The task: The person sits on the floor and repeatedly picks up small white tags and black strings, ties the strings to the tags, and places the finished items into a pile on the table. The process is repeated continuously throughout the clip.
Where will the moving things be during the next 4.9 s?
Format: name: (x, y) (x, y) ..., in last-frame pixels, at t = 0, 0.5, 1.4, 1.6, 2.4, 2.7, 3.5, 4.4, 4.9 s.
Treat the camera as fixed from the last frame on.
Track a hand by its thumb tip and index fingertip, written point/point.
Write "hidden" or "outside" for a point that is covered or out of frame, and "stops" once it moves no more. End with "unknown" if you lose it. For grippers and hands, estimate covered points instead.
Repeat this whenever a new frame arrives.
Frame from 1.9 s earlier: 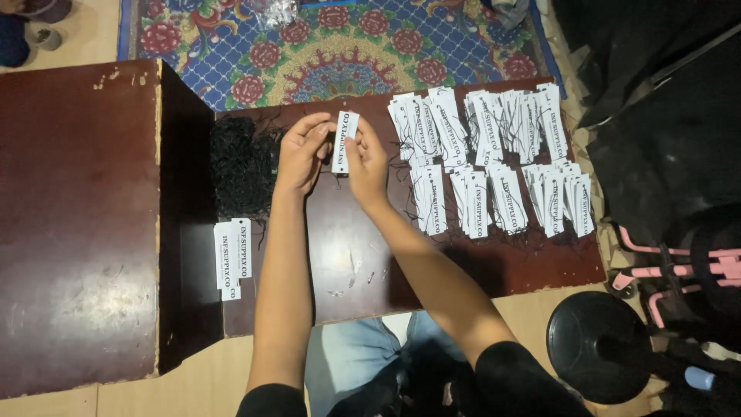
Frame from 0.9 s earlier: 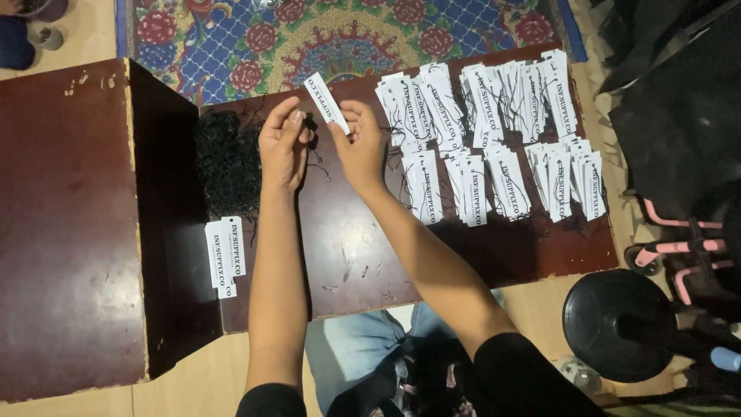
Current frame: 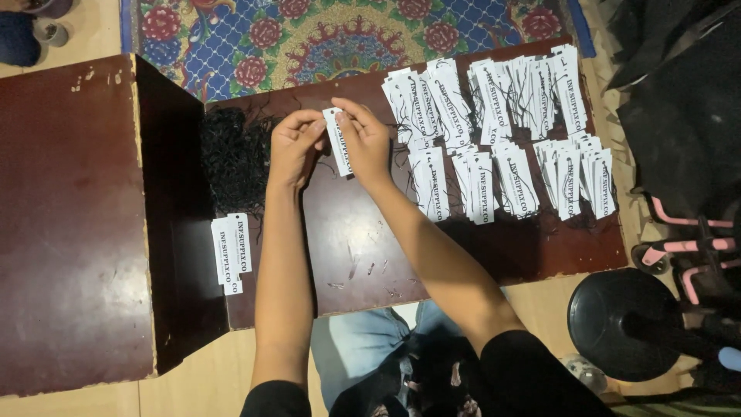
white printed tag: (339, 141) (340, 139) (339, 139) (335, 129) (344, 139) (343, 139) (340, 120) hidden hidden
left hand: (326, 122)/(324, 115) (321, 118)/(315, 105) (327, 121)/(317, 100) (330, 122)/(321, 100) (328, 120)/(321, 103) (328, 118)/(325, 108) (330, 119)/(325, 104) (327, 116)/(319, 110) (326, 115)/(321, 111)
right hand: (340, 112)/(334, 97) (338, 111)/(341, 99) (337, 117)/(337, 103) (338, 116)/(338, 104) (343, 113)/(340, 115) (339, 115)/(338, 111) (343, 117)/(337, 113) (334, 119)/(331, 106) (337, 115)/(331, 107)

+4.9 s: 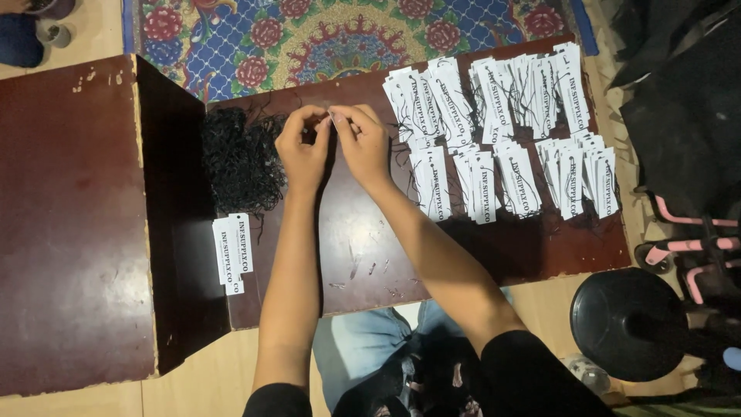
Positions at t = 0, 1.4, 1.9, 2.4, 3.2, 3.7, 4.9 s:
white printed tag: hidden (334, 144) (336, 139) (335, 128) (333, 121) (342, 140) (309, 122)
left hand: (327, 116)/(322, 111) (321, 117)/(316, 99) (326, 121)/(317, 97) (328, 120)/(316, 100) (329, 121)/(320, 98) (328, 119)/(322, 101) (278, 108)/(261, 101)
right hand: (338, 116)/(332, 108) (338, 120)/(335, 111) (340, 119)/(334, 103) (344, 121)/(333, 104) (336, 119)/(331, 103) (343, 113)/(338, 105) (325, 133)/(329, 131)

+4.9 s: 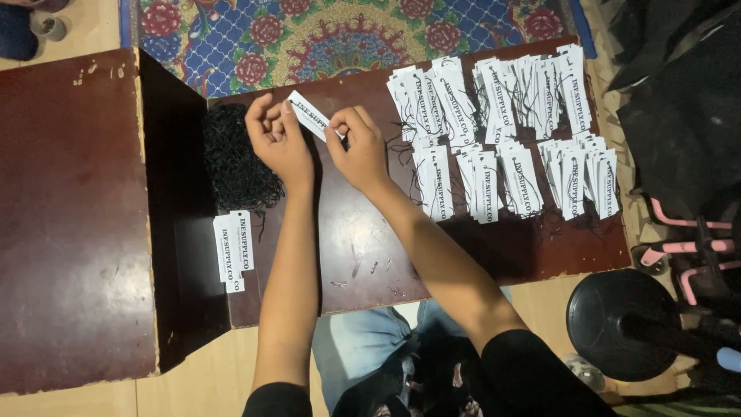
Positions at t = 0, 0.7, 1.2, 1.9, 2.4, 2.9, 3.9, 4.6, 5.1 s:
white printed tag: (314, 118) (306, 116) (314, 106) (490, 188) (479, 183) (480, 189) stops
thin black string: (296, 109) (289, 107) (307, 97) (488, 182) hidden hidden hidden hidden hidden
thin black string: hidden hidden hidden hidden hidden hidden (297, 138) (325, 123) (318, 128)
left hand: (282, 104)/(265, 96) (271, 107)/(255, 100) (270, 105)/(270, 97) (280, 104)/(280, 99) (281, 105)/(282, 98) (268, 104)/(269, 99) (243, 107)/(244, 102) (311, 114)/(328, 128) (273, 107)/(255, 89)
right hand: (328, 130)/(333, 128) (317, 139)/(324, 126) (326, 136)/(334, 126) (484, 211)/(498, 212) (428, 212)/(445, 213) (426, 215)/(438, 218) (306, 153)/(306, 148) (335, 126)/(336, 124) (337, 119)/(339, 120)

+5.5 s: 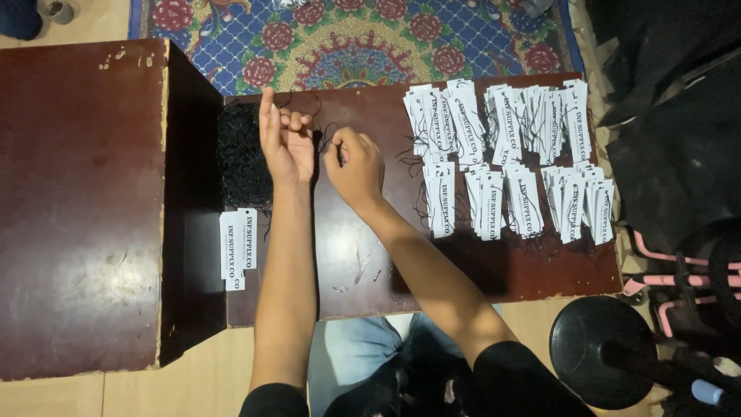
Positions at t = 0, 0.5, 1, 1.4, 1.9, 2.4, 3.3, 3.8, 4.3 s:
white printed tag: (247, 239) (247, 239) (247, 239) (247, 239) (247, 239) (247, 239) (272, 183) (358, 146) (359, 143)
thin black string: (329, 132) (325, 131) (319, 130) (350, 123) (351, 122) hidden hidden (343, 120) (349, 119)
left hand: (273, 108)/(267, 89) (291, 104)/(302, 91) (298, 114)/(311, 81) (340, 117)/(352, 113) (351, 127)/(356, 120) (357, 126)/(356, 125) (358, 127)/(355, 121) (344, 121)/(348, 117) (351, 121)/(355, 114)
right hand: (334, 146)/(337, 147) (333, 144)/(331, 141) (323, 141)/(322, 140) (357, 123)/(357, 122) (356, 125)/(356, 118) (254, 208)/(254, 196) (287, 164)/(287, 155) (355, 119)/(368, 100) (350, 119)/(359, 104)

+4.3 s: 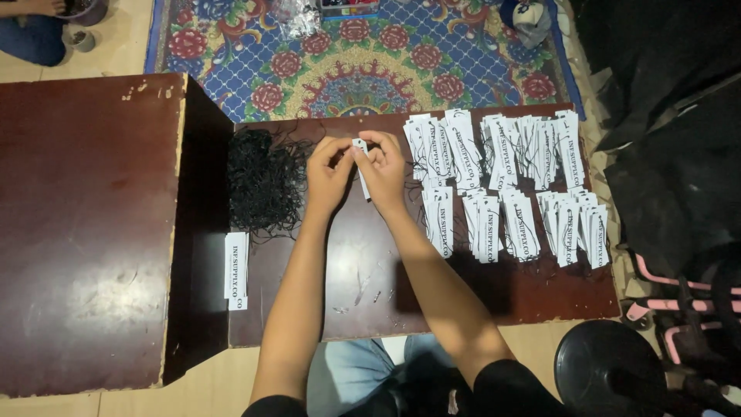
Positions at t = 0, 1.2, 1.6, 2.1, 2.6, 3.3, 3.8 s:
white printed tag: (362, 169) (358, 167) (338, 148) (337, 150) (329, 147) (319, 141) (341, 135)
thin black string: (353, 147) (354, 144) (334, 139) (328, 138) (317, 138) (309, 134) (333, 124)
left hand: (355, 149)/(359, 142) (349, 145)/(353, 149) (318, 136)/(325, 136) (314, 134)/(317, 130) (304, 136)/(308, 133) (293, 136)/(296, 132) (286, 133)/(313, 128)
right hand: (355, 147)/(363, 133) (370, 144)/(367, 145) (360, 154)/(358, 152) (337, 163)/(347, 154) (334, 166)/(339, 155) (333, 164)/(332, 150) (355, 168)/(358, 156)

